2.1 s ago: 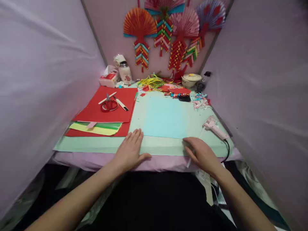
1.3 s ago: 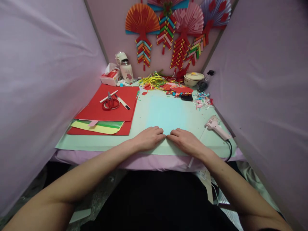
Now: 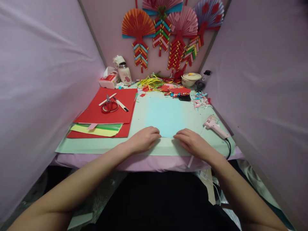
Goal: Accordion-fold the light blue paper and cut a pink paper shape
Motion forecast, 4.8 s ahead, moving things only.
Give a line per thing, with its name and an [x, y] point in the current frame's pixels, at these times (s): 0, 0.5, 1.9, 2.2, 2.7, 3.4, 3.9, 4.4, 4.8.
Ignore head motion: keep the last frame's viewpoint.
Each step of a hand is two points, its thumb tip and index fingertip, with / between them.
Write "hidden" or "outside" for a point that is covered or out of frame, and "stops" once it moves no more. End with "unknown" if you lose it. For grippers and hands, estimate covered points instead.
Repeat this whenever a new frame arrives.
light blue paper sheet: [165, 116] [165, 116] [165, 116] [160, 109] [159, 114] [165, 117] stops
left hand: [156, 138]/[160, 139] [161, 139]/[163, 140] [164, 138]/[160, 137] [149, 122]/[149, 126] [155, 129]/[154, 130] [154, 139]/[158, 137] [149, 136]/[148, 140] [146, 133]/[143, 136] [147, 133]/[143, 135]
right hand: [180, 140]/[174, 139] [172, 140]/[170, 141] [187, 134]/[183, 134] [189, 131]/[190, 119] [167, 135]/[163, 134] [174, 139]/[170, 138] [173, 137]/[173, 141] [175, 136]/[178, 139] [177, 135]/[180, 138]

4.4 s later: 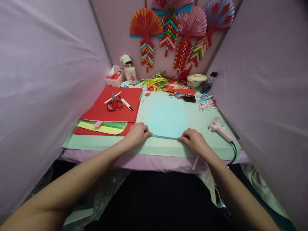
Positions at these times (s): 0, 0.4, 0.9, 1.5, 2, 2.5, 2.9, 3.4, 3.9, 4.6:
left hand: [151, 133]/[147, 135] [151, 132]/[147, 134] [150, 132]/[147, 134] [152, 132]/[147, 134] [152, 133]/[146, 133] [153, 133]/[145, 132] [150, 133]/[143, 133] [149, 132]/[144, 133] [149, 132]/[143, 133] [156, 142]/[164, 134]
right hand: [180, 137]/[182, 140] [181, 135]/[184, 139] [171, 136]/[172, 138] [170, 134]/[175, 138] [171, 135]/[176, 138] [170, 135]/[177, 137] [173, 135]/[181, 138] [178, 135]/[186, 139] [178, 135]/[187, 138] [179, 145]/[173, 136]

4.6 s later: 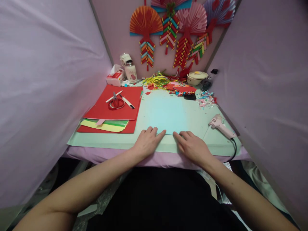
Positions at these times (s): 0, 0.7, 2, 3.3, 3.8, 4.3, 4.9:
left hand: [157, 139]/[165, 131] [164, 144]/[166, 131] [162, 146]/[158, 133] [162, 137]/[166, 136] [158, 138]/[161, 139] [146, 136]/[151, 137] [140, 133]/[143, 136]
right hand: [180, 142]/[174, 133] [172, 147]/[172, 133] [181, 145]/[181, 135] [174, 137]/[167, 138] [177, 138]/[173, 140] [191, 139]/[185, 140] [196, 136]/[190, 136]

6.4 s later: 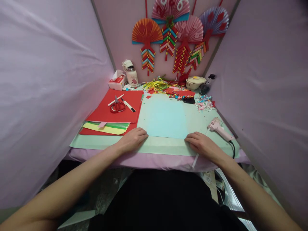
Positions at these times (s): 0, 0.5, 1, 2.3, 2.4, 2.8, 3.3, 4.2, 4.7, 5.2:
light blue paper sheet: [166, 117] [166, 117] [167, 118] [166, 117] [166, 117] [167, 115] [166, 102] [168, 118] stops
left hand: [145, 137]/[148, 139] [142, 139]/[148, 139] [151, 137]/[155, 134] [152, 139]/[154, 134] [156, 139]/[158, 135] [163, 134]/[164, 136] [152, 123]/[150, 124] [160, 138]/[164, 137] [159, 137]/[159, 139] [154, 134]/[153, 136]
right hand: [190, 142]/[185, 143] [194, 143]/[186, 142] [195, 142]/[189, 140] [190, 139]/[186, 136] [189, 139]/[186, 138] [190, 134]/[186, 134] [177, 141]/[176, 131] [180, 138]/[178, 139] [173, 137]/[172, 140] [179, 136]/[179, 139]

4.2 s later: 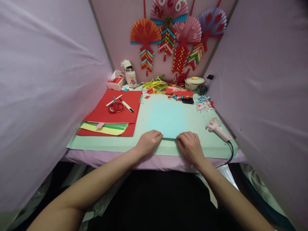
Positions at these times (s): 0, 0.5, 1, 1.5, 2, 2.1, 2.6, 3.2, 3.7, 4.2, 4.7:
left hand: [159, 138]/[162, 138] [158, 138]/[158, 140] [152, 134]/[151, 137] [151, 132]/[147, 135] stops
right hand: [178, 139]/[177, 140] [171, 138]/[171, 141] [178, 137]/[178, 140] [179, 136]/[182, 139] [180, 136]/[185, 140] [180, 136]/[185, 140] [182, 136]/[186, 140] [181, 138]/[187, 141] [182, 137]/[187, 140] [172, 135]/[176, 137] [170, 136]/[176, 139]

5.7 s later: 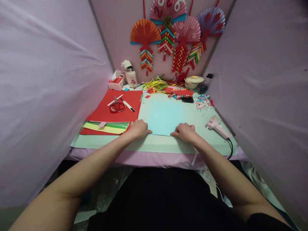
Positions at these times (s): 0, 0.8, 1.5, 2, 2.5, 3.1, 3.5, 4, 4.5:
left hand: [151, 131]/[146, 131] [155, 139]/[160, 133] [157, 141]/[161, 137] [152, 141]/[155, 139] [151, 141]/[156, 139] [155, 133]/[159, 131] [162, 135]/[165, 131] [163, 135]/[166, 134] [160, 134]/[162, 134]
right hand: [172, 134]/[177, 137] [172, 140]/[166, 135] [170, 140]/[166, 138] [177, 142]/[172, 138] [191, 146]/[185, 141] [185, 130]/[177, 125] [174, 134]/[167, 132] [173, 134]/[167, 134] [174, 134]/[171, 135]

